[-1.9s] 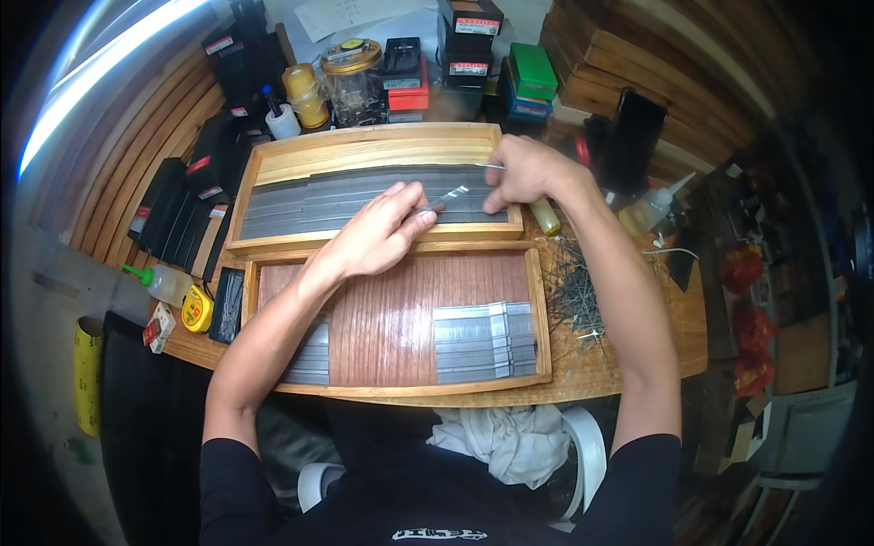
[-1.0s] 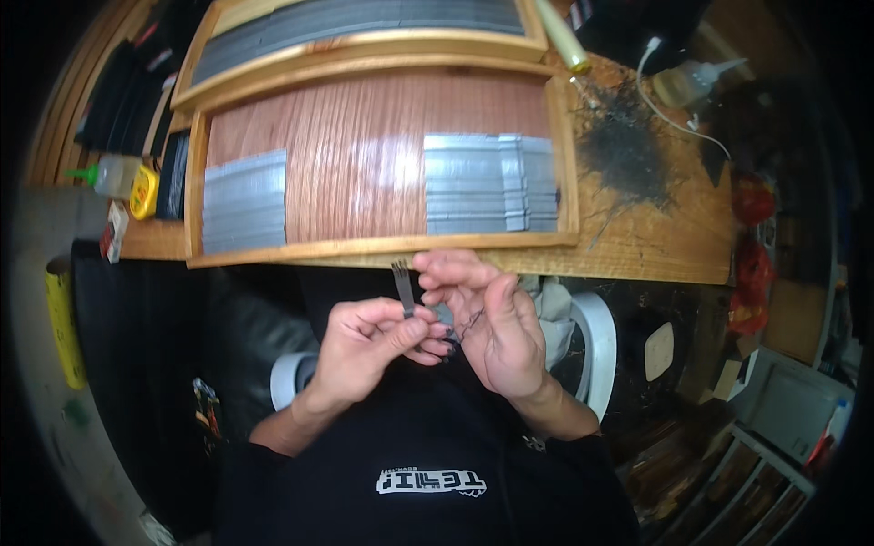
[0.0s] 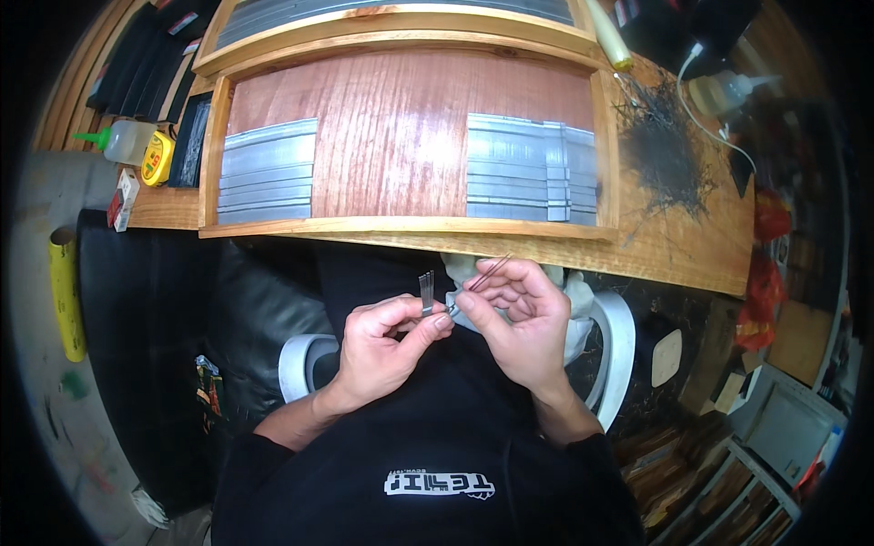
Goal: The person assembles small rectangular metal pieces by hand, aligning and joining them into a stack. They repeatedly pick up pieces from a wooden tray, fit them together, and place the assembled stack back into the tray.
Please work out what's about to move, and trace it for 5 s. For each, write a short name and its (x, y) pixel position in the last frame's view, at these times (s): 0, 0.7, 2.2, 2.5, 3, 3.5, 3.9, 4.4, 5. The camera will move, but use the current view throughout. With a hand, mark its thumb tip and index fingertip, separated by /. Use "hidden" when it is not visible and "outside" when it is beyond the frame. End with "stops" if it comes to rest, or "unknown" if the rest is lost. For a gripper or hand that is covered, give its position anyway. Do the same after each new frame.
narrow stack of metal pieces: (427, 296) (449, 299) (450, 312) (448, 308) (451, 314) (442, 330) (412, 296) (410, 287) (328, 280)
left hand: (442, 321)/(444, 309) (451, 328)/(460, 325) (453, 327)/(462, 326) (455, 323)/(464, 325) (458, 330)/(466, 330) (451, 320)/(458, 319) (412, 281)/(419, 281) (411, 272)/(417, 269) (330, 276)/(334, 272)
right hand: (463, 299)/(480, 261) (469, 297)/(474, 266) (469, 301)/(466, 286) (462, 306)/(463, 296) (457, 300)/(458, 268) (448, 302)/(442, 284) (438, 347)/(440, 332) (446, 315)/(443, 304) (377, 302)/(364, 295)

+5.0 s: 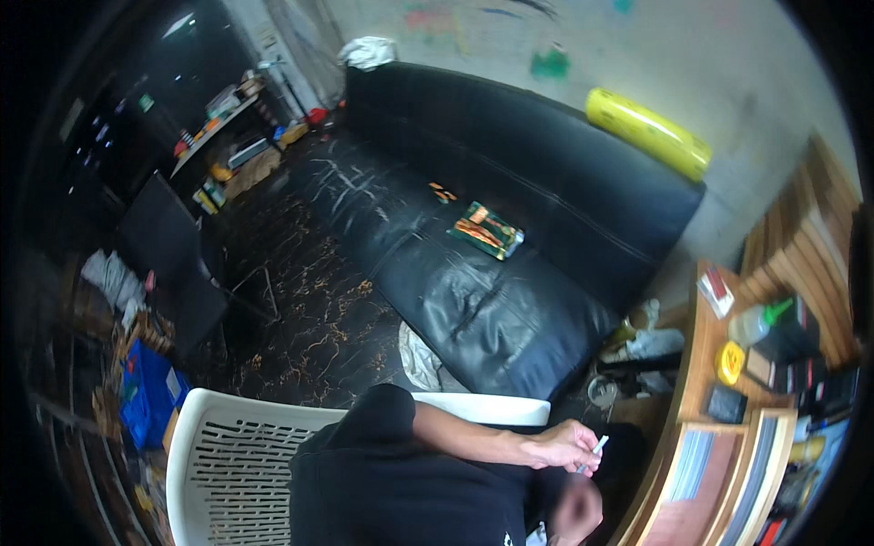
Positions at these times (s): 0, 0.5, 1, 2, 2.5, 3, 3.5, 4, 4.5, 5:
narrow stack of metal pieces: (593, 455) (605, 473) (623, 533) (752, 408) (754, 407) (762, 410) (767, 409) hidden hidden hidden
left hand: (597, 460)/(596, 460) (597, 483)/(605, 483) (603, 535)/(605, 537) (739, 420)/(769, 401) (744, 423)/(780, 394) (738, 433)/(775, 416) (735, 439)/(769, 416) (738, 432)/(778, 410) (741, 430)/(780, 403) (669, 456)/(685, 448)
right hand: (570, 490)/(577, 481) (560, 502)/(570, 494) (644, 538)/(644, 532) (773, 405)/(769, 409) (776, 404)/(772, 408) (778, 406)/(772, 418) (777, 429)/(769, 427) (760, 427)/(759, 421) (755, 422)/(757, 408) (781, 490)/(774, 484)

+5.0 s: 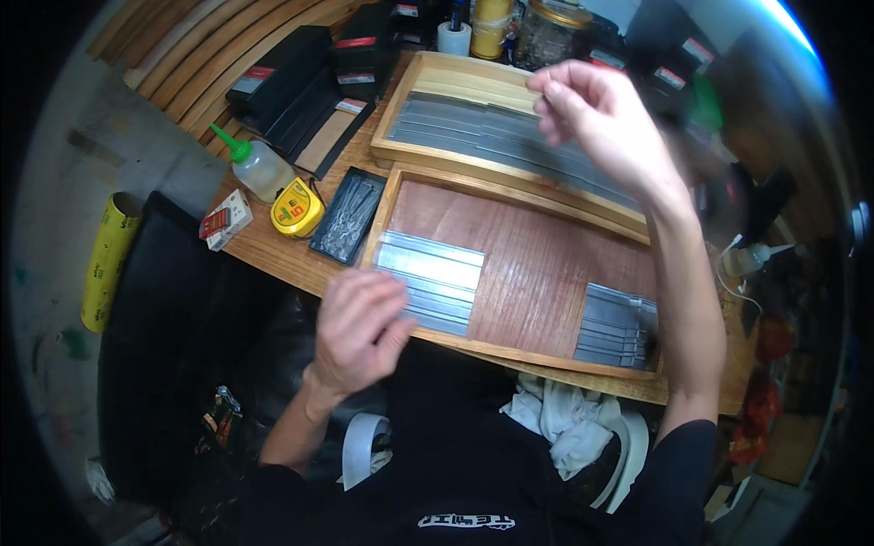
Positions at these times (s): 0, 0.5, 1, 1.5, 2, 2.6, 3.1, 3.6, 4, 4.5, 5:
wide stack of metal pieces: hidden hidden hidden hidden hidden (422, 287) (509, 413) (540, 423) (545, 410) (544, 410) (540, 418)
thin metal strip: hidden hidden (483, 266) (514, 300) (491, 298) (518, 306) hidden hidden hidden hidden hidden
left hand: (415, 322)/(407, 297) (473, 357)/(466, 321) (477, 285)/(476, 257) (433, 276)/(432, 254) (435, 270)/(432, 248) (427, 271)/(430, 259) (516, 408)/(518, 394) (553, 418)/(557, 411) (558, 406)/(561, 398) (559, 410)/(559, 405) (537, 429)/(545, 423)
right hand: (548, 81)/(529, 92) (501, 192)/(489, 223) (523, 210)/(492, 235) (545, 310)/(543, 309) (512, 309)/(508, 302) (544, 340)/(545, 325) (530, 441)/(530, 422) (524, 469)/(529, 455) (520, 451)/(527, 438) (521, 449)/(525, 440) (544, 425)/(551, 412)

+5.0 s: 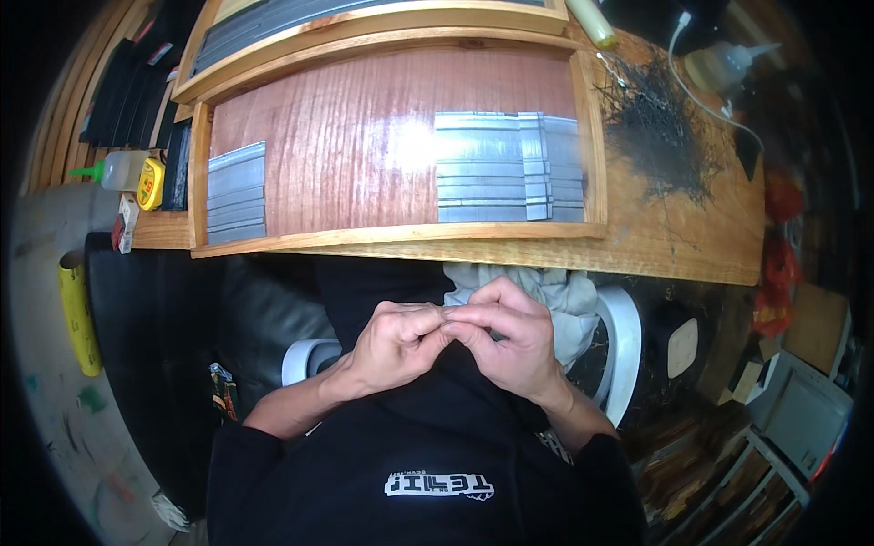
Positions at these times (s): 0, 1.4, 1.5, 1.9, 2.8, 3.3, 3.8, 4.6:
wide stack of metal pieces: (447, 317) (434, 313) (443, 315) (474, 347) (470, 337) (446, 297) (449, 276) (427, 329)
crumpled white cloth: (544, 303) (509, 309) (509, 310) (508, 309) (517, 314) (513, 294) stops
left hand: (454, 330)/(462, 321) (444, 305)/(452, 304) (454, 307)/(458, 307) (489, 331)/(495, 329) (482, 337)/(487, 334) (454, 320)/(461, 309) (465, 276)/(477, 264) (438, 336)/(445, 326)
right hand: (448, 327)/(448, 308) (519, 268)/(535, 249) (511, 286)/(529, 265) (498, 325)/(501, 320) (524, 285)/(536, 257) (453, 307)/(450, 295) (451, 288)/(450, 265) (428, 344)/(427, 326)

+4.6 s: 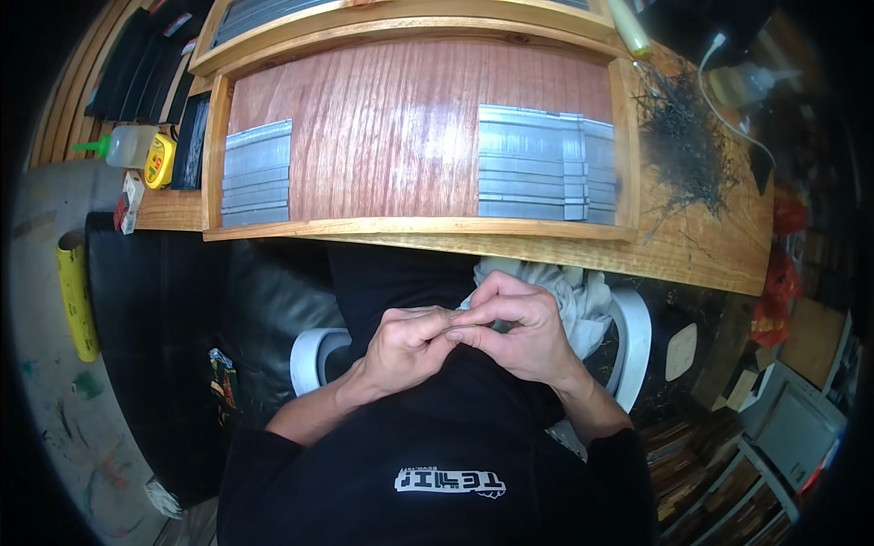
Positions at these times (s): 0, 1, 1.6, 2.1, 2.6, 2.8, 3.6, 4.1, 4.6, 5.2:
wide stack of metal pieces: (452, 324) (456, 325) (463, 324) (460, 324) (460, 325) (460, 324) (467, 317) (476, 303) (489, 282) (497, 285)
left hand: (461, 331)/(469, 320) (466, 331)/(475, 326) (473, 336)/(480, 325) (470, 336)/(475, 322) (469, 337)/(476, 322) (469, 334)/(478, 320) (475, 333)/(480, 317) (484, 308)/(498, 290) (496, 279)/(525, 256) (512, 308)/(524, 294)
right hand: (453, 338)/(454, 321) (453, 334)/(461, 320) (465, 338)/(465, 305) (461, 335)/(466, 316) (462, 336)/(467, 321) (462, 334)/(468, 320) (471, 326)/(472, 314) (732, 213)/(736, 207) (497, 297)/(498, 277) (503, 295)/(500, 263)

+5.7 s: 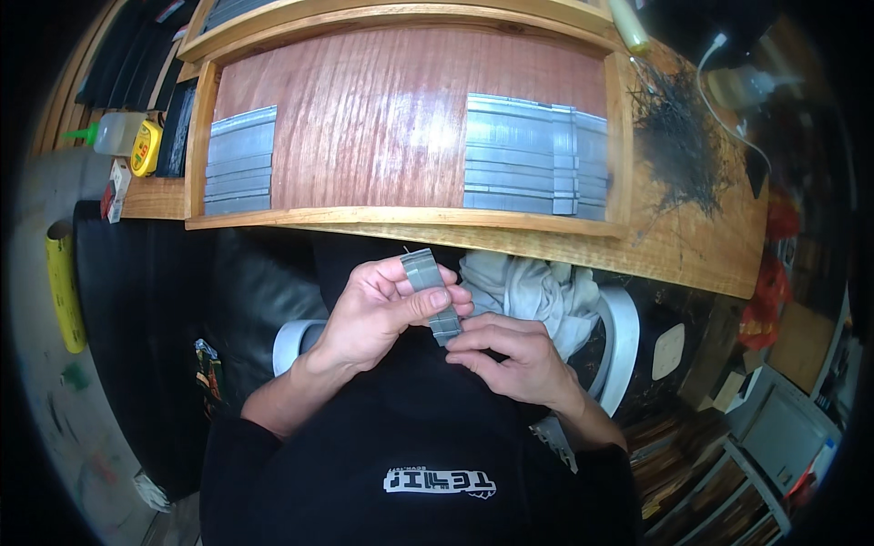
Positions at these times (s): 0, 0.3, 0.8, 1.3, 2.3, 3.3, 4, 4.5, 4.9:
wide stack of metal pieces: (432, 295) (427, 298) (421, 296) (419, 300) (419, 299) (465, 295) (462, 298) (465, 315) (481, 273)
left hand: (440, 295)/(453, 270) (436, 294)/(445, 268) (433, 294)/(441, 265) (423, 298)/(436, 267) (429, 295)/(437, 275) (477, 295)/(484, 285) (479, 290)/(489, 282) (465, 310)/(491, 288) (484, 264)/(521, 243)
right hand: (454, 361)/(456, 348) (456, 353)/(459, 340) (457, 334)/(460, 321) (459, 331)/(461, 316) (450, 352)/(454, 335) (445, 353)/(443, 340) (478, 272)/(468, 260) (457, 348)/(470, 298) (475, 286)/(486, 265)

